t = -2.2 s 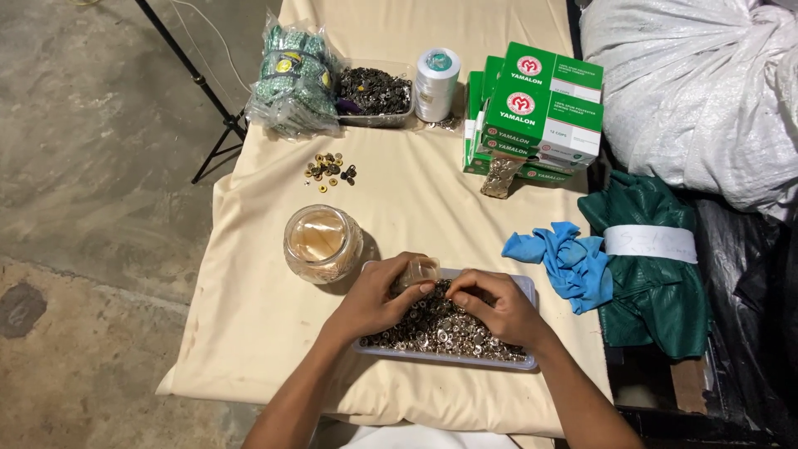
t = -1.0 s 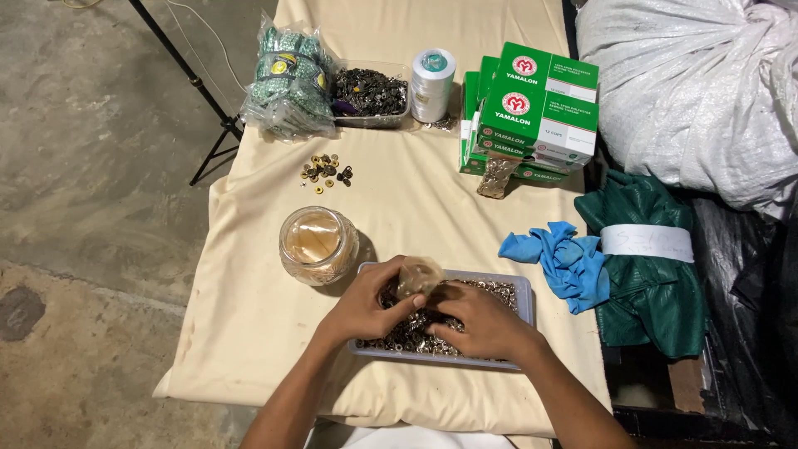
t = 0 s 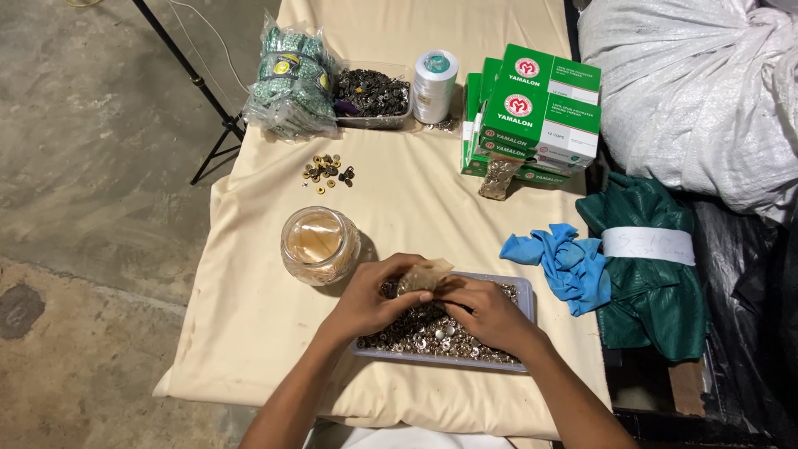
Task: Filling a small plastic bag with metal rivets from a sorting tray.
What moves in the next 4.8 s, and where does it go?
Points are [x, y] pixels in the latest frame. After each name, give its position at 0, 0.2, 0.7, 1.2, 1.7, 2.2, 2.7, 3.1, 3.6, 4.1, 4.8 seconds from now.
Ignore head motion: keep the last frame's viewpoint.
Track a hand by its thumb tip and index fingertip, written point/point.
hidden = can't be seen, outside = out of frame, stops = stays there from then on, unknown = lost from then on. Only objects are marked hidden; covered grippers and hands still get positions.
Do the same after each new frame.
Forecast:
right hand: [443, 304]/[429, 299] [439, 302]/[427, 296] [441, 306]/[431, 302] [444, 294]/[431, 284] [444, 296]/[435, 285] [439, 324]/[437, 310] [442, 304]/[428, 293] [440, 300]/[432, 296] [447, 304]/[430, 295] stops

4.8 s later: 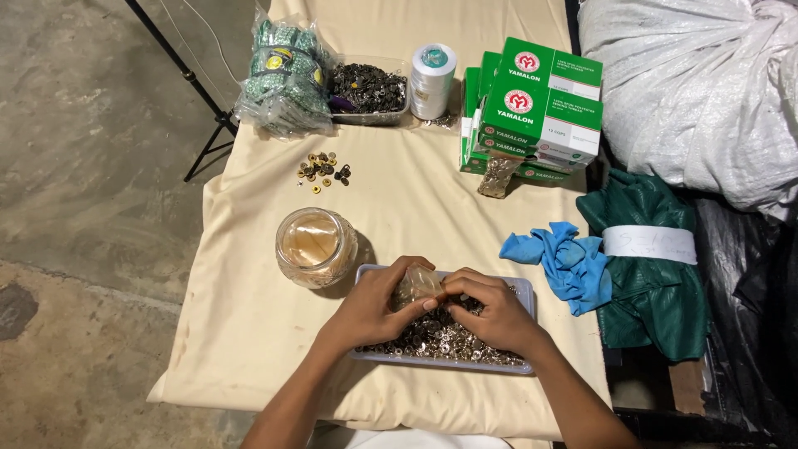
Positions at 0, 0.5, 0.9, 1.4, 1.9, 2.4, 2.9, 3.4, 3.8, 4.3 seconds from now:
small clear plastic bag: [419, 286] [426, 301] [415, 285] [413, 274] [410, 267] [408, 267] [411, 267] [413, 275] [423, 282] [422, 289]
left hand: [434, 304]/[434, 265] [434, 320]/[425, 303] [430, 308]/[436, 272] [424, 295]/[418, 278] [422, 279]/[429, 261] [415, 278]/[418, 239] [416, 280]/[419, 242] [424, 289]/[423, 252] [433, 298]/[434, 273] [435, 312]/[433, 284]
right hand: [451, 306]/[436, 295] [449, 303]/[447, 290] [441, 303]/[430, 296] [438, 321]/[428, 310] [450, 303]/[432, 290] [453, 300]/[436, 286] [451, 298]/[433, 287] [450, 299]/[434, 282] [452, 292]/[444, 277] [465, 282]/[455, 268]

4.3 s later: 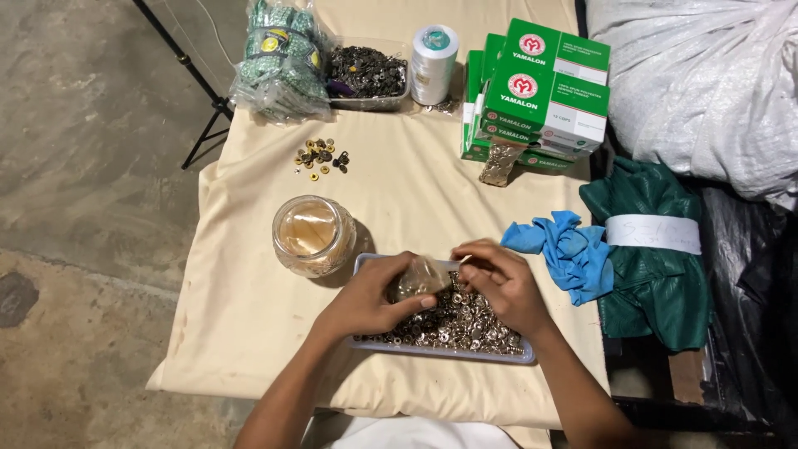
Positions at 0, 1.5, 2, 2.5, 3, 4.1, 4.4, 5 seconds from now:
small clear plastic bag: [420, 279] [408, 262] [410, 263] [409, 262] [414, 264] [429, 290] [426, 274] [406, 257]
left hand: [433, 302]/[431, 274] [413, 275]/[429, 251] [419, 275]/[432, 245] [418, 274]/[424, 238] [424, 280]/[428, 245] [436, 305]/[429, 288] [431, 288]/[432, 268] [409, 271]/[417, 232]
right hand: [464, 271]/[454, 257] [446, 289]/[433, 284] [455, 284]/[436, 265] [448, 284]/[439, 265] [454, 285]/[437, 276] [454, 295]/[455, 275] [463, 275]/[456, 255] [431, 319]/[419, 303]

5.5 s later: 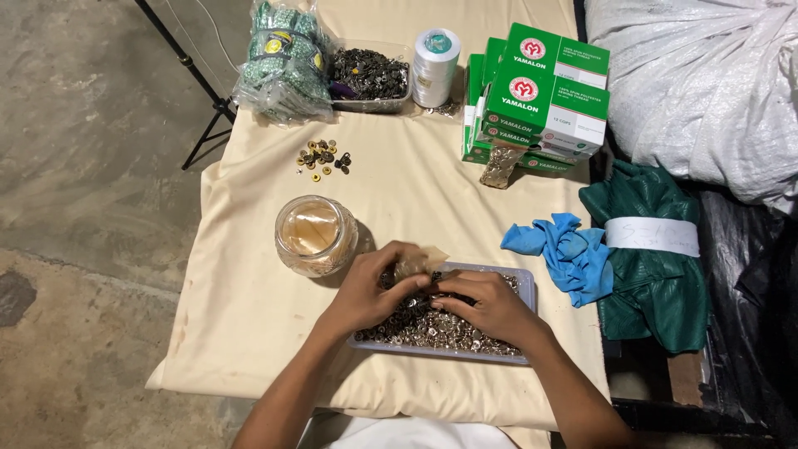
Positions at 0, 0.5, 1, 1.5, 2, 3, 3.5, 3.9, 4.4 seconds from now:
small clear plastic bag: [418, 263] [405, 266] [403, 264] [403, 263] [432, 283] [417, 268] [419, 274] [414, 271] [414, 267]
left hand: [425, 279]/[425, 249] [426, 285]/[422, 251] [422, 272]/[422, 243] [420, 272]/[420, 242] [435, 299]/[433, 281] [431, 290]/[431, 251] [430, 291]/[431, 277] [425, 283]/[418, 280] [424, 280]/[418, 278]
right hand: [440, 301]/[424, 287] [443, 296]/[428, 283] [451, 288]/[431, 274] [448, 290]/[430, 278] [458, 283]/[453, 270] [438, 301]/[432, 297] stops

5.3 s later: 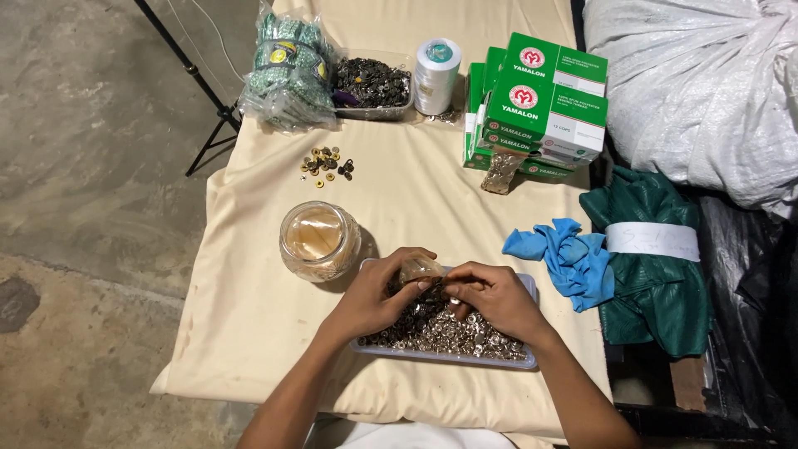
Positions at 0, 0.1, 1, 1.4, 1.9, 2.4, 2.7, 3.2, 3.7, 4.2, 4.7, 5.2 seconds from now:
small clear plastic bag: [420, 269] [421, 269] [418, 274] [422, 274] [429, 288] [414, 270] [427, 273] [422, 266] [422, 271] [426, 292] [424, 277] [425, 265]
left hand: [425, 282]/[433, 257] [425, 283]/[433, 257] [432, 289]/[434, 260] [434, 290]/[436, 260] [438, 304]/[440, 275] [431, 288]/[428, 254] [434, 293]/[437, 255] [426, 282]/[431, 251] [434, 291]/[435, 260] [445, 313]/[433, 293] [440, 298]/[435, 268] [425, 282]/[432, 258]
right hand: [452, 291]/[444, 281] [452, 290]/[440, 281] [452, 297]/[442, 288] [453, 301]/[445, 296] [458, 288]/[452, 278] [441, 305]/[425, 296] [429, 341]/[420, 315] [438, 307]/[427, 296] [449, 292]/[447, 282] [450, 292]/[442, 285] [457, 284]/[442, 280] [433, 321]/[423, 314]

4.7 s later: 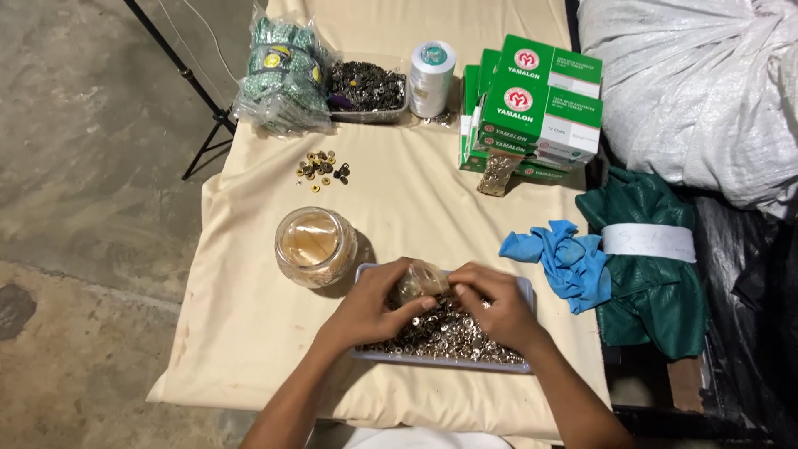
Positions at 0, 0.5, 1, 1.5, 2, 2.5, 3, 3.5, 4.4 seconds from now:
small clear plastic bag: [420, 282] [421, 269] [406, 262] [410, 276] [416, 280] [428, 293] [426, 295] [420, 282] [419, 275]
left hand: [436, 303]/[431, 273] [421, 287]/[428, 263] [418, 276]/[422, 251] [426, 291]/[424, 255] [429, 294]/[425, 268] [436, 311]/[433, 288] [439, 315]/[429, 296] [428, 306]/[429, 268] [431, 297]/[431, 272]
right hand: [454, 289]/[438, 284] [430, 325]/[419, 318] [433, 312]/[420, 300] [443, 315]/[425, 315] [460, 318]/[452, 314] [455, 293]/[445, 278] [460, 298]/[433, 274] [422, 344]/[415, 318] [444, 303]/[433, 290]

